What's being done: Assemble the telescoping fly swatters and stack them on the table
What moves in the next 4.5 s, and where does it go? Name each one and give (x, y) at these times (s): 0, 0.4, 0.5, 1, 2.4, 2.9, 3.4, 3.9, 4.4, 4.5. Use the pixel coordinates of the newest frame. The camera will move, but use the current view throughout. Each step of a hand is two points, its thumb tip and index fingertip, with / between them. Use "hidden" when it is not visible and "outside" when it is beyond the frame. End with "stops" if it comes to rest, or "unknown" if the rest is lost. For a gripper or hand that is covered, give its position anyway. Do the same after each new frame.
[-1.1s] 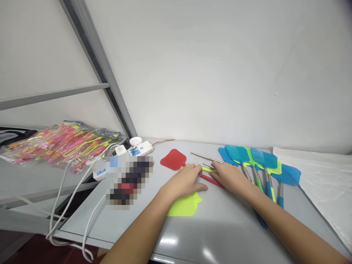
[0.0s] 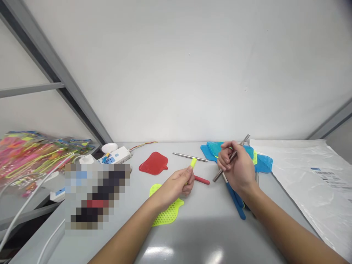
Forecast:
neon yellow swatter head: (166, 206) (166, 206) (166, 206) (166, 206) (166, 206) (166, 206) (160, 220) (231, 147) (228, 148) (228, 148)
neon yellow handle grip: (192, 164) (192, 169) (192, 171) (207, 184) (208, 183) hidden hidden hidden hidden hidden
telescoping metal rod: (232, 158) (224, 161) (225, 161) (230, 159) (213, 175) (169, 141) (147, 142) (198, 172) (209, 179) (210, 178)
left hand: (193, 168)/(188, 183) (195, 170)/(194, 181) (196, 173)/(196, 180) (209, 184)/(208, 194) (210, 182)/(205, 196) (168, 156)/(171, 165) (148, 149)/(155, 161) (195, 178)/(202, 184) (207, 186)/(209, 196) (207, 186)/(209, 196)
right hand: (231, 142)/(224, 148) (224, 146)/(220, 151) (226, 146)/(221, 151) (235, 143)/(232, 151) (222, 140)/(222, 151) (183, 182)/(181, 170) (160, 222)/(164, 202) (235, 144)/(238, 148) (236, 146)/(232, 155) (235, 145)/(233, 154)

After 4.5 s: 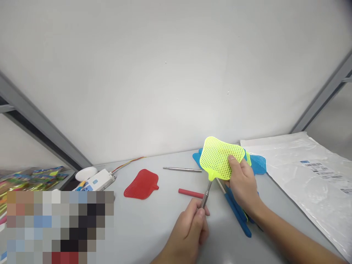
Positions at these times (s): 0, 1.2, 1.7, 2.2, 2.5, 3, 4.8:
neon yellow swatter head: (221, 158) (217, 159) (210, 161) (204, 170) (220, 148) (232, 139) (263, 120)
neon yellow handle grip: hidden hidden hidden (168, 261) (163, 262) outside outside
telescoping metal rod: (206, 196) (206, 194) (201, 193) (191, 205) (201, 188) (207, 185) (233, 188)
left hand: (204, 207)/(208, 218) (201, 205)/(207, 216) (198, 199)/(203, 211) (193, 194)/(199, 209) (198, 198)/(196, 214) (199, 205)/(200, 220) (219, 215)/(212, 243)
right hand: (228, 153)/(227, 163) (224, 156)/(222, 161) (216, 161)/(220, 172) (194, 187)/(197, 199) (216, 162)/(218, 172) (200, 177)/(201, 195) unknown

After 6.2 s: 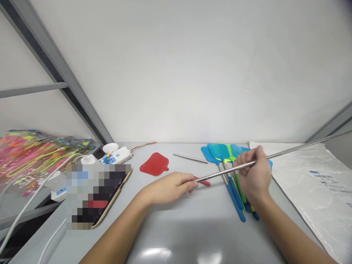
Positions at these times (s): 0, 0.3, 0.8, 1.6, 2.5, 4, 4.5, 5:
neon yellow swatter head: hidden hidden hidden hidden (273, 159) (236, 133) (228, 133) (231, 146)
neon yellow handle grip: hidden hidden (196, 180) (197, 187) (188, 177) (195, 170) (255, 209) (248, 194)
telescoping metal rod: (269, 157) (267, 157) (263, 159) (267, 169) (216, 172) (207, 158) (241, 166) (238, 168)
left hand: (197, 183)/(192, 194) (203, 184)/(198, 199) (199, 180)/(195, 193) (199, 184)/(194, 196) (192, 180)/(185, 191) (195, 169)/(194, 182) (199, 176)/(201, 176) (192, 169)/(191, 172)
right hand: (267, 145)/(255, 162) (269, 142)/(261, 160) (251, 151)/(236, 162) (222, 163)/(202, 167) (226, 157)/(205, 155) (223, 156)/(214, 155) (240, 168)/(236, 180) (240, 168)/(241, 175)

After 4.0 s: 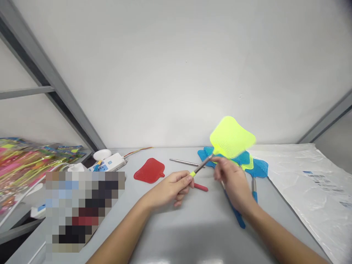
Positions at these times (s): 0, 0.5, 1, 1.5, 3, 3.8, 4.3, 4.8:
neon yellow swatter head: (232, 137) (224, 137) (227, 149) (225, 151) stops
neon yellow handle grip: (192, 175) (254, 215) (247, 197) (244, 198) hidden hidden (233, 184) (233, 184)
telescoping metal rod: (203, 164) (238, 170) (235, 171) (233, 171) (230, 170) stops
telescoping metal rod: (185, 163) (185, 163) (185, 163) (185, 163) (209, 176) (207, 156) stops
red handle grip: (199, 187) (199, 187) (199, 187) (195, 183) (158, 173) (185, 190) (190, 190) (191, 189)
left hand: (192, 175)/(191, 189) (197, 182)/(198, 181) (189, 175)/(188, 178) (193, 182)/(189, 180) (155, 158)/(159, 164) (200, 187)/(195, 188) stops
right hand: (220, 160)/(210, 160) (237, 172)/(234, 184) (238, 171)/(238, 178) (234, 173)/(235, 171) (205, 178)/(210, 184) (201, 146)/(213, 170) (196, 148)/(208, 170) (195, 148)/(205, 167)

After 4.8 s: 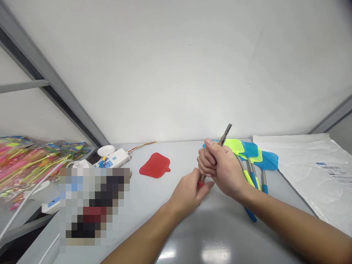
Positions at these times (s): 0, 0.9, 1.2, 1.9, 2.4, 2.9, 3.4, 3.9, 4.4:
telescoping metal rod: (218, 150) (214, 148) (216, 155) (220, 167) (208, 164) (193, 160) (180, 156) (160, 152) (163, 155)
red handle grip: (201, 185) (199, 182) (200, 182) (202, 183) (200, 184) (194, 182) (187, 180) (179, 177) (189, 181)
red swatter head: (155, 166) (155, 166) (155, 166) (155, 166) (155, 166) (155, 166) (162, 154) (197, 176) (197, 191)
right hand: (205, 141)/(216, 162) (198, 147)/(209, 167) (187, 159)/(188, 164) (209, 146)/(210, 171) (195, 157)/(193, 163) (161, 158)/(167, 158) (159, 155)/(168, 158) (196, 170)/(199, 160) (197, 195)/(208, 204)

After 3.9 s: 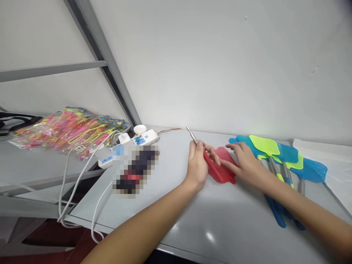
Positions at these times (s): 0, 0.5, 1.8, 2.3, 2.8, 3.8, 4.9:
telescoping metal rod: (191, 135) (194, 138) (226, 157) (249, 155) (255, 169) (246, 172) (245, 169)
red handle grip: (209, 161) (217, 167) (238, 186) hidden hidden hidden hidden
red swatter head: (221, 166) (219, 179) (219, 179) (219, 179) (219, 179) (219, 179) (269, 147)
left hand: (202, 140)/(205, 147) (205, 142)/(206, 148) (220, 131)/(226, 144) (260, 154)/(257, 171) (269, 174)/(261, 193) (257, 175)/(250, 191) (244, 174)/(244, 179)
right hand: (223, 159)/(225, 151) (223, 182)/(232, 193) (233, 170)/(235, 189) (226, 183)/(223, 181) (229, 181)/(219, 169) unknown

